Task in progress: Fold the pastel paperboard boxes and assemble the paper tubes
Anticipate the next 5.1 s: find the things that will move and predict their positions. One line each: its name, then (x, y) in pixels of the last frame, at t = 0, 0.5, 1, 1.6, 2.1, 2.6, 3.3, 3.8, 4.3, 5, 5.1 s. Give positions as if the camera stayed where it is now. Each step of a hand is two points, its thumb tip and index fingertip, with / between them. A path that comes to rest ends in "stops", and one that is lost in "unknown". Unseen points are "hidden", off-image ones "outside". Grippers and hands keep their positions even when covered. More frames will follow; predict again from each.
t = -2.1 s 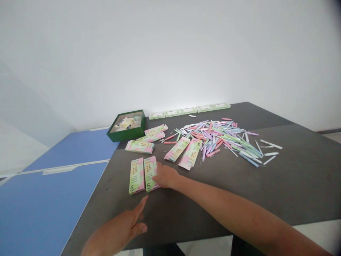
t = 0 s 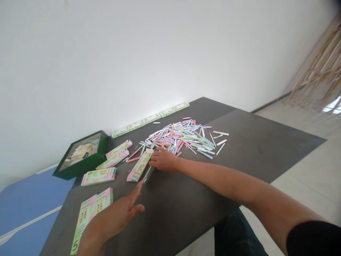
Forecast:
pastel green and pink paperboard box: (150, 171) (154, 161) (157, 169) (157, 171) (157, 171) (156, 168) (172, 161) (168, 162) (169, 157) (168, 162) (167, 164)
left hand: (142, 205)/(142, 182) (153, 178)/(145, 159) (161, 180)/(158, 166) (155, 187)/(157, 173) (157, 180)/(158, 176) (150, 186)/(153, 171) (168, 180)/(170, 177) (167, 175)/(168, 163) (166, 187)/(160, 159) (168, 188)/(161, 159) (168, 190)/(162, 160)
right hand: (155, 165)/(153, 165) (163, 156)/(159, 156) (162, 166)/(159, 166) (161, 168)/(160, 169) (158, 170)/(159, 167) (175, 154)/(170, 150) (166, 163)/(170, 156) (163, 174)/(169, 161) (165, 169)/(172, 148) (164, 175)/(171, 156) (164, 178)/(169, 158)

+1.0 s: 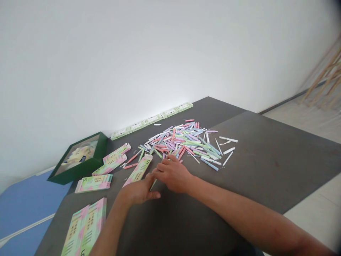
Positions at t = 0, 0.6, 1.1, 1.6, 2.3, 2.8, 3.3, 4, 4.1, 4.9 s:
pastel green and pink paperboard box: (154, 181) (153, 185) (153, 185) (151, 182) (170, 174) (166, 174) (167, 168) (166, 176) (165, 178) (170, 184)
left hand: (158, 194)/(156, 175) (151, 204)/(155, 184) (153, 195)/(155, 189) (144, 204)/(150, 183) (166, 197)/(169, 190) (163, 192)/(166, 175) (161, 211)/(156, 172) (164, 213)/(157, 172) (164, 214)/(159, 174) (158, 220)/(160, 183)
right hand: (159, 178)/(156, 177) (158, 181)/(157, 181) (154, 186)/(155, 181) (174, 167)/(169, 160) (164, 177)/(169, 167) (159, 189)/(167, 172) (163, 184)/(171, 158) (162, 190)/(170, 167) (161, 193)/(168, 169) (166, 196)/(169, 175)

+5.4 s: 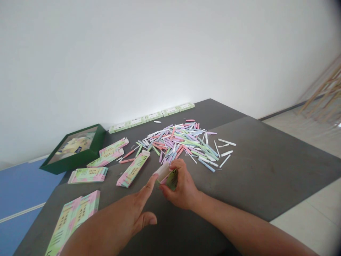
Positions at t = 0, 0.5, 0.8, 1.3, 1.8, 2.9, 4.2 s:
pastel green and pink paperboard box: (168, 178) (167, 181) (168, 183) (167, 184) stops
left hand: (150, 214)/(153, 179) (156, 215)/(156, 177) (151, 219)/(152, 181) (148, 220)/(153, 182) (146, 219)/(152, 184) (146, 215)/(156, 186) (148, 214)/(153, 181)
right hand: (165, 186)/(170, 169) (167, 185)/(170, 171) (175, 170)/(170, 172) (173, 172)/(166, 166) (171, 174)/(166, 175) (168, 177)/(164, 173) (169, 172)/(165, 169)

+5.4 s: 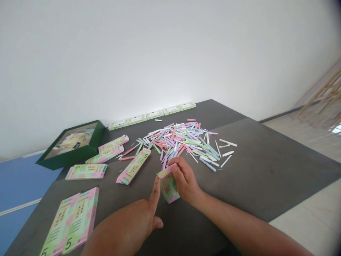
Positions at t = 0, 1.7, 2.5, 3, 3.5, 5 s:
pastel green and pink paperboard box: (170, 186) (169, 188) (169, 189) (169, 189) (169, 193) (171, 195)
left hand: (159, 219)/(157, 182) (149, 221)/(155, 185) (164, 202)/(157, 166) (162, 200)/(159, 168) (162, 195)/(163, 165) (165, 197)/(166, 194)
right hand: (174, 167)/(168, 166) (172, 184)/(165, 174) (171, 186)/(165, 176) (174, 179)/(164, 175) (175, 183)/(168, 180) (175, 189)/(160, 184)

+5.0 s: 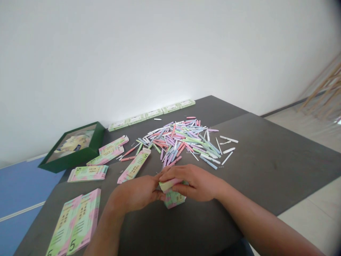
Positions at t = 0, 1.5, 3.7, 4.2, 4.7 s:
pastel green and pink paperboard box: (173, 195) (157, 181) (158, 178) (159, 179) (161, 187)
left hand: (166, 197)/(168, 193) (162, 176)/(165, 159) (158, 176)/(160, 155) (157, 178)/(161, 168) (160, 184)/(163, 178)
right hand: (176, 189)/(160, 184) (169, 164)/(161, 162) (172, 171)/(170, 167) (171, 169)/(168, 166) (170, 176)/(161, 168)

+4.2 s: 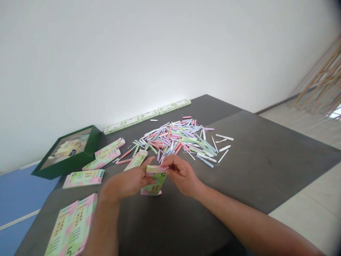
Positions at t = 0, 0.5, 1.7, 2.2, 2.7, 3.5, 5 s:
pastel green and pink paperboard box: (154, 181) (156, 189) (155, 190) (150, 191) (156, 183) (162, 179) (156, 181)
left hand: (153, 180)/(157, 170) (156, 186)/(159, 179) unknown
right hand: (166, 171)/(163, 168) (165, 178)/(155, 170) (164, 187)/(156, 174) (161, 189)/(153, 173) (166, 177)/(157, 167) (167, 174)/(155, 167) (166, 187)/(160, 179)

